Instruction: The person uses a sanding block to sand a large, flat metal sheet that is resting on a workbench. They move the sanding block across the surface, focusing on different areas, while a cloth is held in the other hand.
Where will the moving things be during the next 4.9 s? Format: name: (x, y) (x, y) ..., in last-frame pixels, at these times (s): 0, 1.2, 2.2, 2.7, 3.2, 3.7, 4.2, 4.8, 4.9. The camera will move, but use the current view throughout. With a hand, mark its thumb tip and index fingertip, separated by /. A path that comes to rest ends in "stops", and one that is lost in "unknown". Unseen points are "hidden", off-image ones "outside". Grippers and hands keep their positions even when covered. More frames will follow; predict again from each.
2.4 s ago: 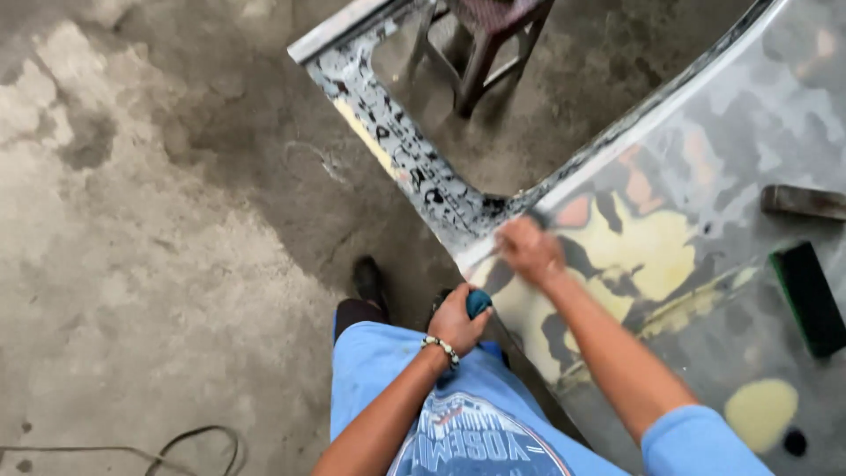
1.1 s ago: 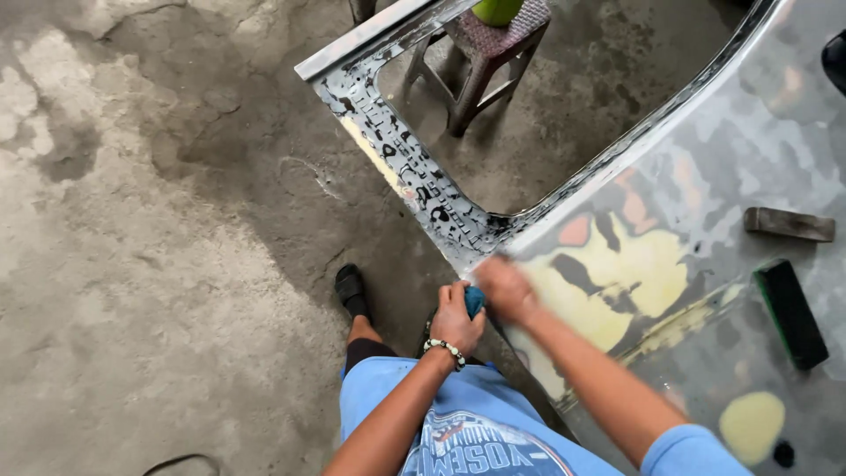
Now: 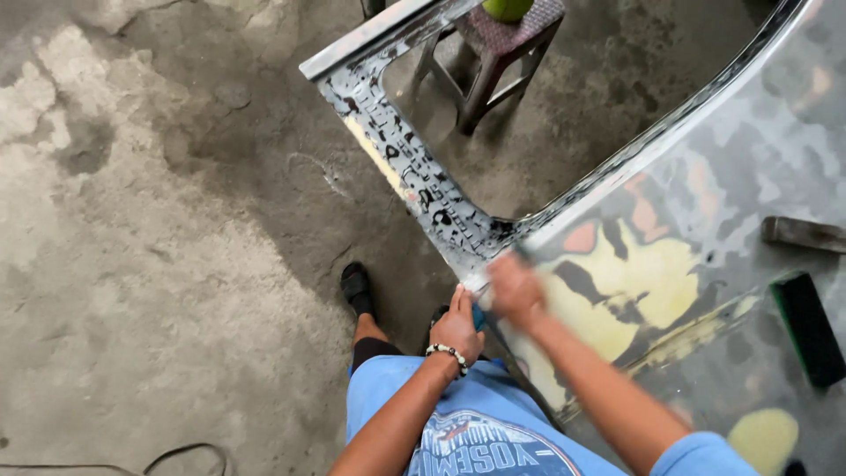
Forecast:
dark green sandpaper block: (514, 260) (540, 256) (516, 272) (577, 239) (603, 212) (621, 217) (603, 227) (518, 266) (545, 259)
blue cloth: (477, 316) (473, 319) (486, 316) (502, 308) (502, 314) (502, 320) (501, 315) (487, 315) (487, 313)
left hand: (481, 333)/(471, 293) (473, 334)/(475, 294) (483, 335)/(477, 295) (505, 330)/(494, 283) (502, 331)/(495, 279) (501, 333)/(497, 280) (498, 331)/(496, 283) (487, 326)/(486, 287) (487, 324)/(488, 286)
right hand: (502, 276)/(498, 264) (514, 277)/(513, 260) (515, 284)/(505, 272) (545, 264)/(542, 250) (561, 241)/(563, 228) (575, 237)/(585, 218) (549, 252)/(562, 233) (508, 282)/(515, 256) (514, 283)/(516, 258)

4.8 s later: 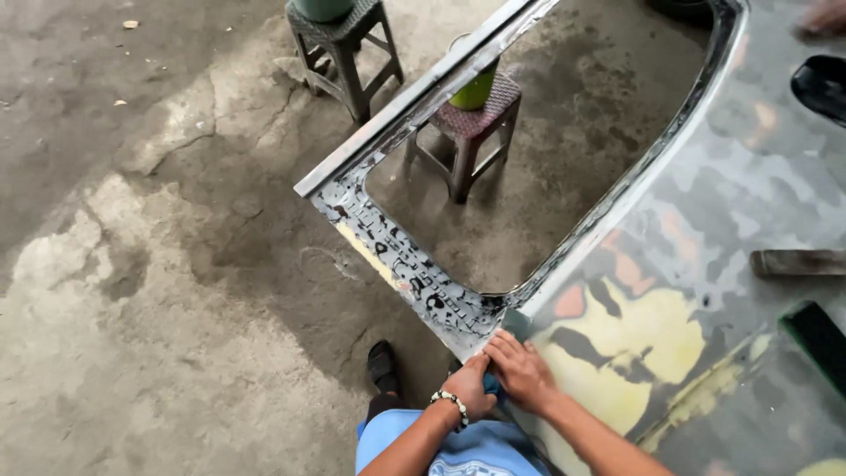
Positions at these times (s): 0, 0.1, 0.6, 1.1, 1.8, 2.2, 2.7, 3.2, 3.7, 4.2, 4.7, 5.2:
dark green sandpaper block: (514, 327) (540, 316) (552, 291) (560, 288) (509, 349) (506, 359) (511, 374) (527, 356) (531, 372) (514, 395) (523, 421) (542, 447)
left hand: (491, 395)/(486, 353) (490, 393)/(486, 353) (490, 399)/(487, 350) (490, 393)/(477, 342) (488, 393)/(475, 345) (488, 405)/(480, 355) (489, 404)/(491, 371) (497, 381)/(504, 349) (483, 395)/(498, 350) (476, 395)/(493, 353) (478, 395)/(490, 355) (476, 388)/(487, 350)
right hand: (507, 344)/(509, 316) (513, 344)/(511, 318) (524, 323)/(522, 307) (524, 321)/(527, 296) (491, 384)/(494, 345) (492, 383)/(494, 348) (487, 399)/(501, 361) (504, 380)/(515, 342) (506, 378)/(532, 351) (488, 402)/(521, 378) (480, 420)/(521, 403) (497, 424)/(541, 421)

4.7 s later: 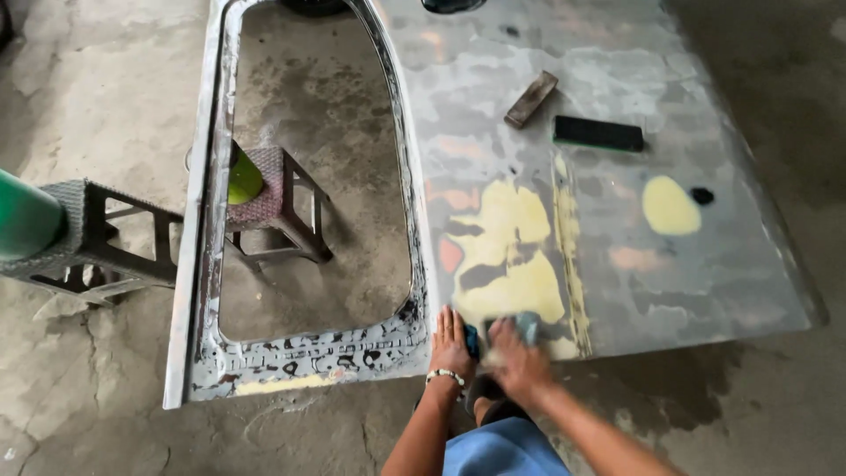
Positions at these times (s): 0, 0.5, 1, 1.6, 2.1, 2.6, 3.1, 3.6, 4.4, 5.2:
dark green sandpaper block: (513, 329) (538, 331) (544, 332) (572, 315) (614, 306) (603, 302) (595, 317) (586, 311) (571, 267) (591, 343)
blue cloth: (469, 341) (466, 344) (466, 346) (467, 346) (518, 342) (515, 334) (520, 342) (521, 341) (523, 337) (515, 340)
left hand: (472, 346)/(453, 313) (466, 343)/(448, 312) (469, 347)/(449, 315) (464, 347)/(447, 316) (524, 361)/(525, 322) (526, 358)/(515, 314) (525, 359)/(516, 310) (524, 355)/(514, 308) (532, 362)/(515, 308) (515, 352)/(513, 315)
right hand: (490, 360)/(501, 320) (501, 350)/(522, 317) (504, 356)/(528, 320) (528, 338)/(553, 306) (568, 326)/(589, 299) (563, 333)/(584, 297) (560, 342)/(576, 305) (555, 340)/(568, 299) (542, 301)/(553, 264) (562, 377)/(575, 331)

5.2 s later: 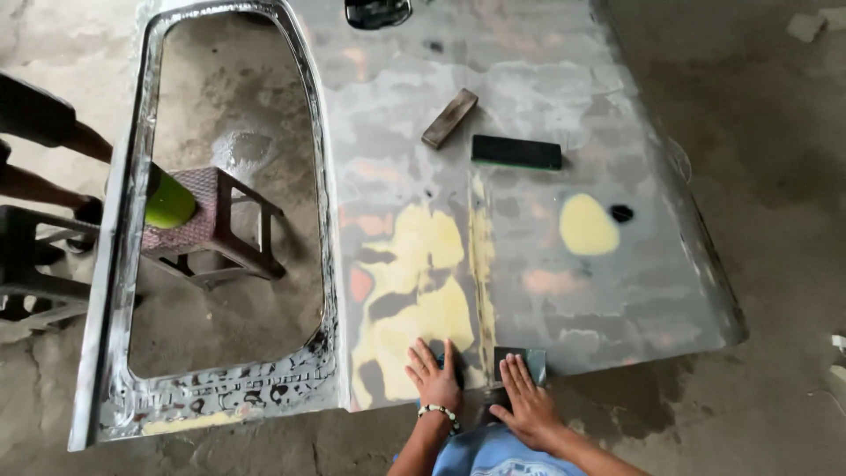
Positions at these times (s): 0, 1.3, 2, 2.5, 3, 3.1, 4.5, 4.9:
dark green sandpaper block: (521, 366) (544, 275) (555, 342) (576, 341) (583, 336) (593, 285) (605, 343) (610, 336)
blue cloth: (448, 365) (492, 355) (490, 357) (492, 360) (536, 354) (538, 351) (526, 347) (552, 338)
left hand: (449, 378)/(446, 339) (493, 376)/(485, 326) (497, 375)/(484, 328) (498, 373)/(479, 331) (559, 383)/(541, 328) (552, 382)/(545, 330) (528, 362)/(529, 323) (550, 348)/(558, 310)
right hand: (492, 402)/(506, 354) (521, 317)/(531, 279) (541, 374)/(540, 331) (560, 377)/(561, 331) (570, 368)/(568, 324) (569, 317)/(576, 281) (577, 372)/(590, 330) (583, 364)/(594, 321)

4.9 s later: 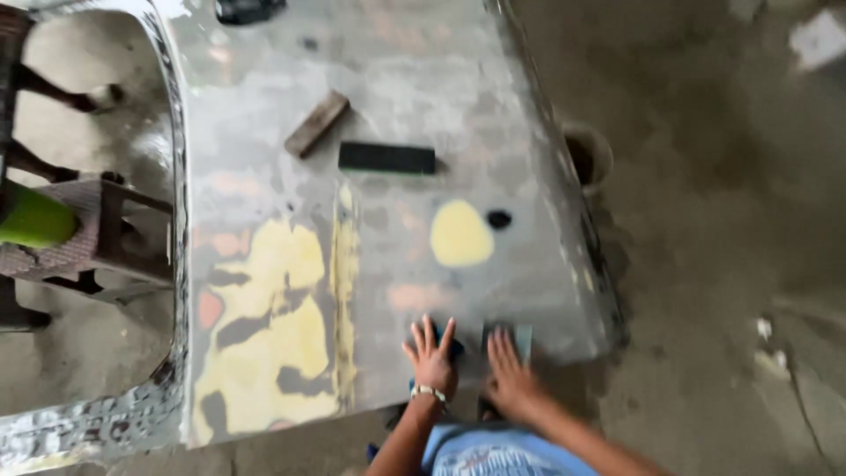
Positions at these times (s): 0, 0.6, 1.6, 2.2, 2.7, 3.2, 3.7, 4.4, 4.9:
dark green sandpaper block: (508, 342) (521, 317) (537, 337) (548, 306) (576, 277) (591, 261) (586, 264) (612, 318) (603, 309)
blue cloth: (444, 346) (472, 339) (469, 338) (468, 334) (484, 337) (539, 327) (534, 316) (535, 316) (537, 323)
left hand: (443, 357)/(452, 317) (475, 347)/(463, 310) (487, 377)/(463, 306) (492, 380)/(463, 307) (500, 374)/(478, 307) (569, 347)/(537, 294) (568, 354)/(538, 286) (576, 356)/(550, 282) (580, 359)/(552, 283)
right hand: (479, 372)/(494, 327) (505, 358)/(506, 311) (511, 365)/(522, 326) (516, 338)/(530, 303) (548, 314)/(557, 277) (565, 300)/(572, 264) (566, 301)/(570, 265) (589, 350)/(594, 305) (580, 343)/(587, 299)

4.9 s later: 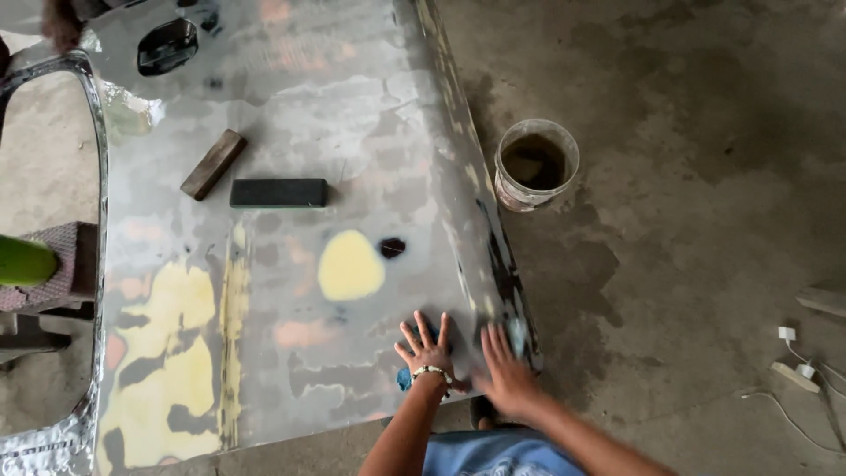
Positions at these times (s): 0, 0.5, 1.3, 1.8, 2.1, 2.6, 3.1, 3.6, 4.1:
dark green sandpaper block: (502, 337) (486, 357) (506, 351) (525, 340) (528, 349) (499, 341) (523, 305) (501, 312) (517, 281)
blue cloth: (422, 356) (419, 350) (432, 354) (431, 355) (430, 358) (432, 360) (431, 357) (453, 349) (461, 320)
left hand: (465, 394)/(443, 312) (457, 384)/(442, 313) (472, 361)/(473, 310) (474, 386)/(468, 309) (473, 381)/(467, 309) (474, 385)/(468, 312) (476, 389)/(469, 312) (455, 364)/(460, 315) (457, 329)/(456, 312)
right hand: (474, 374)/(486, 327) (470, 395)/(484, 347) (481, 375)/(507, 339) (488, 353)/(516, 330) (490, 349)/(521, 332) (472, 340)/(500, 320) (485, 301)/(517, 288) (474, 316)/(504, 294) (478, 280)/(506, 262)

